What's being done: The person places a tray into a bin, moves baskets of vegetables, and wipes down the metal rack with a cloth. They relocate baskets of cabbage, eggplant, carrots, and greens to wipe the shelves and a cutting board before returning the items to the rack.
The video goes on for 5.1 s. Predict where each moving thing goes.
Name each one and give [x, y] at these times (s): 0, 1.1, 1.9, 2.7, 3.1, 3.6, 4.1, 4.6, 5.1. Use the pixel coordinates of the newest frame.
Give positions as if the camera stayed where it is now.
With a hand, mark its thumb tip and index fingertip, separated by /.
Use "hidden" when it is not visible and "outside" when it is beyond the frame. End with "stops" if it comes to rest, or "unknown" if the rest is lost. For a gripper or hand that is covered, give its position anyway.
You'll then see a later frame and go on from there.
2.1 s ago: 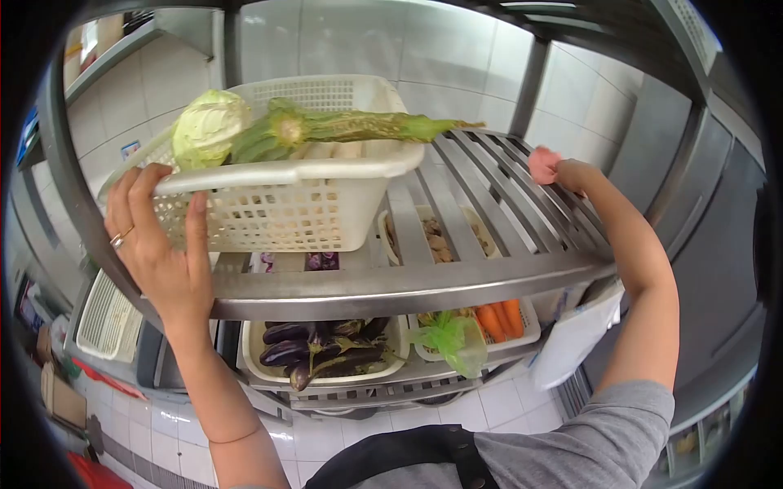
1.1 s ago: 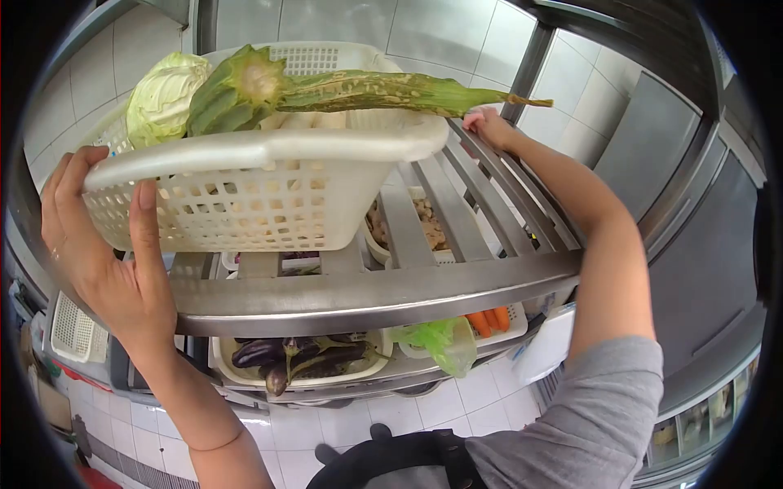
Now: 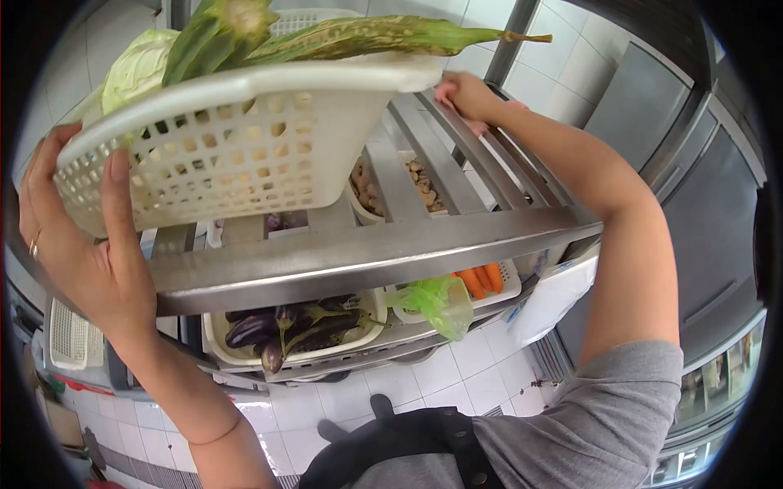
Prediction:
pink cleaning cloth: [455, 104] [526, 225] [590, 161] [516, 113] [465, 74] [477, 122] [584, 227] [620, 293] [605, 293]
white basket of cabbage and gourds: [226, 134] [218, 115] [220, 120] [219, 118] [219, 118] [221, 116] [384, 102] [575, 153] [581, 152]
left hand: [105, 149]/[71, 123] [97, 161]/[67, 123] [103, 160]/[67, 126] [100, 158]/[62, 129] [111, 149]/[64, 127] [127, 126]/[81, 127] [487, 79]/[424, 37] [626, 161]/[615, 152] [624, 162]/[618, 150]
right hand: [450, 94]/[448, 92] [526, 228]/[526, 212] [531, 135]/[527, 133] [518, 104]/[519, 117] [454, 55]/[466, 63] [473, 113]/[476, 127] [591, 238]/[593, 211] [644, 298]/[617, 271] [620, 304]/[609, 288]

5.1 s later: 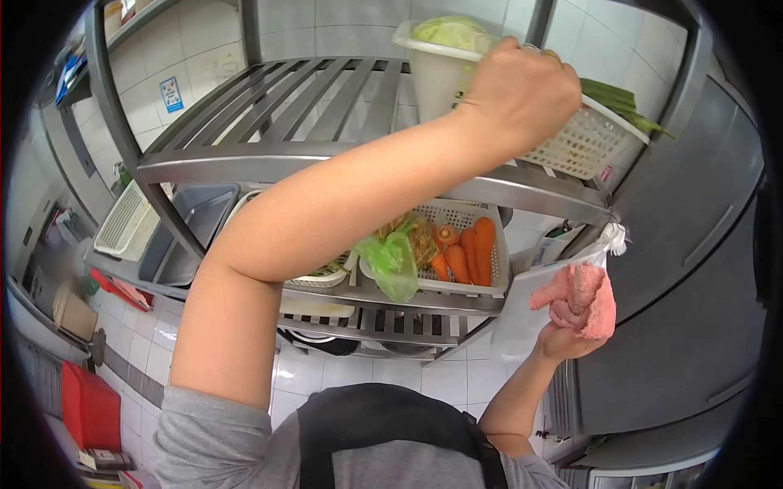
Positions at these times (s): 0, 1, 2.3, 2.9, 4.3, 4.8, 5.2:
pink cleaning cloth: [581, 298] [220, 115] [171, 133] [97, 110] [220, 90] [245, 77] [151, 125]
white basket of cabbage and gourds: [532, 110] [507, 89] stops
left hand: [568, 106]/[548, 88] [165, 318]/[156, 303] [163, 252]/[159, 247] [145, 244]/[143, 242] [131, 292]/[131, 294] [168, 368]/[166, 372] [170, 338]/[167, 338]
right hand: [597, 317]/[589, 296] [213, 120]/[225, 124] [170, 124]/[173, 128] [93, 112]/[99, 100] [211, 86]/[218, 81] [232, 79]/[240, 74] [150, 157]/[153, 149]

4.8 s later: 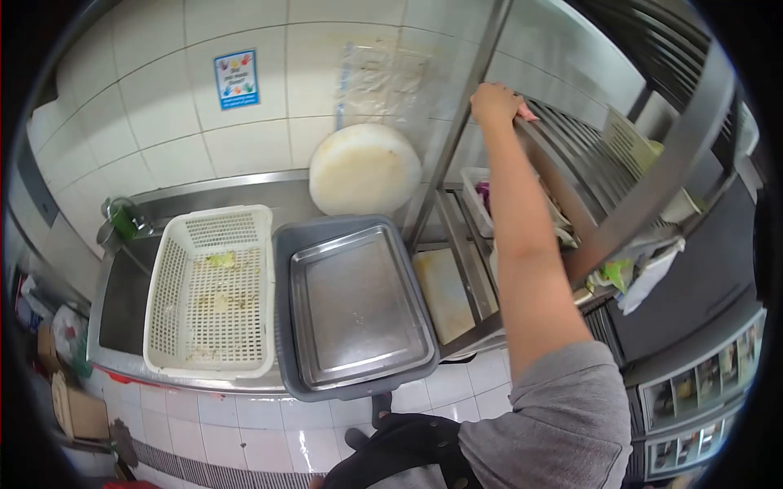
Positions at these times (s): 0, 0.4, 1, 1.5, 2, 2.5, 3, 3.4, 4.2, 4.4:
pink cleaning cloth: [525, 111] [587, 181] [632, 262] [662, 249] [661, 257] [671, 246] [651, 252] [527, 366] [439, 381] [455, 380]
empty white basket with vegetable scraps: [212, 291] [212, 291] [212, 291] [212, 291] [212, 291] [212, 291] [212, 291] [212, 291] [146, 293] [102, 325]
left hand: [327, 467]/[323, 472] [308, 431]/[299, 433] [389, 444]/[382, 440] [369, 457]/[361, 456] [397, 436]/[392, 438] [405, 441]/[399, 442] [272, 441]/[261, 435] [185, 387]/[202, 379] [161, 382]/[156, 361] [138, 401]/[131, 383]
right hand: [485, 97]/[491, 93] [558, 221]/[569, 211] [620, 260]/[648, 239] [671, 239]/[678, 231] [663, 252]/[668, 238] [679, 238]/[675, 228] [661, 244]/[657, 235] [523, 353]/[522, 331] [449, 378]/[442, 354] [461, 378]/[467, 345]

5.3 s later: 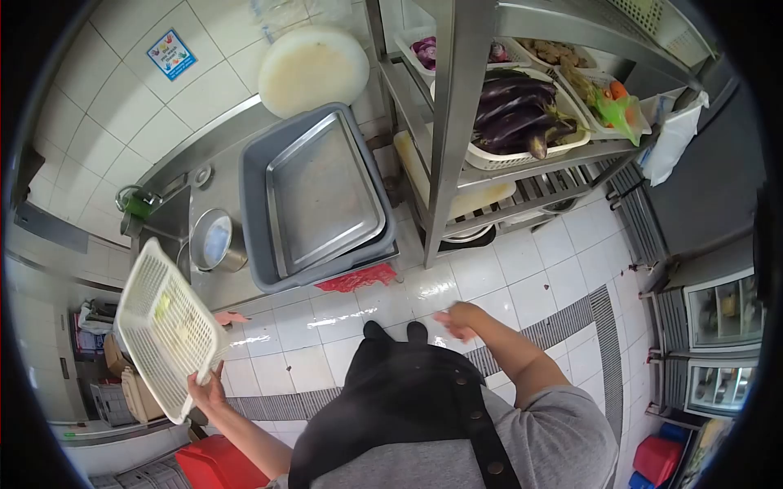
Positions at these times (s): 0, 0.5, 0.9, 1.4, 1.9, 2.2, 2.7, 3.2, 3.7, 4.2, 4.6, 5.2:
pink cleaning cloth: [453, 324] [514, 354] [487, 362] [538, 248] [552, 164] [567, 189] [572, 188] [617, 206] [751, 249] [689, 89] [654, 76] [533, 139]
empty white basket with vegetable scraps: [169, 328] [302, 175] stops
white basket of eggplants: [520, 116] [520, 116] [520, 116] [520, 116] [517, 119] [527, 140] [525, 134] [552, 167] [688, 182] [614, 5] outside outside
left hand: [194, 373]/[200, 360] [300, 255]/[307, 232] [303, 256]/[334, 261] [375, 311]/[382, 313] [385, 312]/[389, 315] [429, 276]/[431, 271] [496, 168]/[501, 168] [543, 234]/[533, 215] [707, 286]/[688, 242] [666, 21]/[626, 34] outside [442, 272]/[447, 265]
right hand: [445, 324]/[450, 326] [513, 338]/[509, 341] [499, 346]/[488, 355] [572, 240]/[551, 233] [561, 141]/[575, 146] [574, 165]/[579, 165] [577, 165]/[580, 159] [616, 191]/[624, 176] [744, 233]/[749, 219] unknown

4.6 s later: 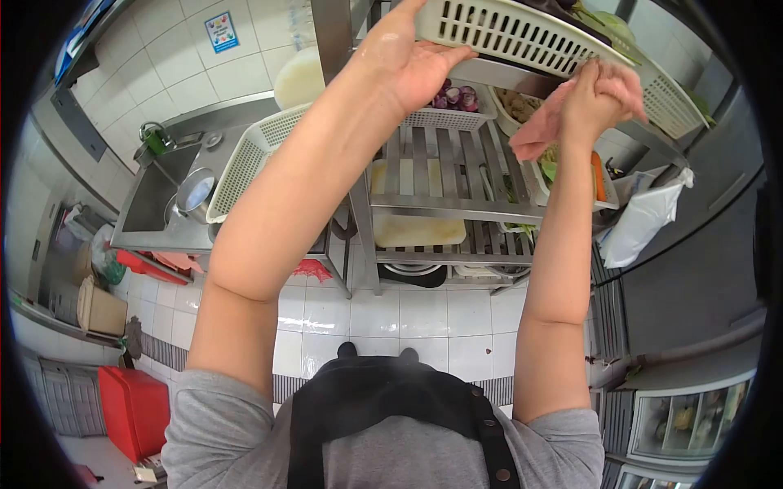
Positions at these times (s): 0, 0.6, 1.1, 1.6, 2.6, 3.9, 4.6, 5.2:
pink cleaning cloth: [563, 112] [469, 186] [457, 179] [343, 170] [354, 146] [341, 163] [379, 209] [366, 179]
white basket of eggplants: [526, 27] [487, 28] stops
left hand: outside [308, 255]/[319, 254] [338, 299]/[343, 301] [299, 261]/[303, 261] [280, 318]/[278, 321] [298, 335]/[295, 340] [307, 305]/[304, 304] [331, 245]/[330, 245]
right hand: [586, 65]/[586, 69] [434, 183]/[439, 160] [442, 185]/[432, 175] [345, 168]/[334, 164] [353, 128]/[353, 129] [354, 166]/[365, 153] [345, 216]/[348, 208] [381, 166]/[373, 151]

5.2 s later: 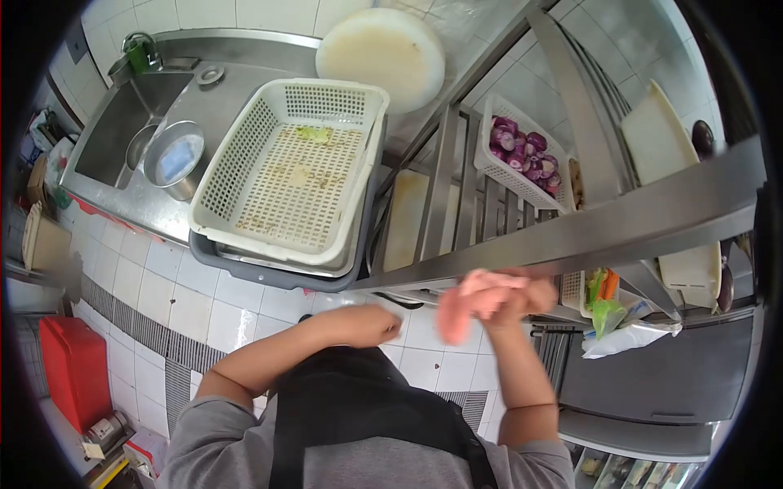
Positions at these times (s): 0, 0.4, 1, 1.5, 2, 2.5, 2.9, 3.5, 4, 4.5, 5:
pink cleaning cloth: [477, 300] [452, 296] [540, 261] [541, 262] [543, 264] [548, 280] [552, 295] [557, 261] [563, 289] [520, 297] [593, 327]
white basket of red onions: [522, 155] [526, 193] [490, 200] [459, 224] [461, 221] [484, 210] [503, 201] [526, 191] stops
left hand: [389, 335]/[381, 327] [492, 153]/[483, 148] [453, 160]/[452, 145] [401, 197]/[389, 176] [411, 193]/[402, 169] [430, 166]/[427, 159] [492, 150]/[487, 141] [466, 207]/[470, 211] [390, 266]/[390, 266] [519, 360]/[512, 359] [584, 278]/[580, 268]
right hand: [492, 282]/[505, 279] [475, 293]/[477, 281] [547, 257]/[561, 246] [531, 167]/[536, 158] [548, 250]/[546, 244] [539, 176]/[537, 172] [552, 302]/[548, 300] [550, 252]/[555, 243] [554, 293]/[558, 284] [508, 314]/[508, 307] [592, 331]/[593, 324]

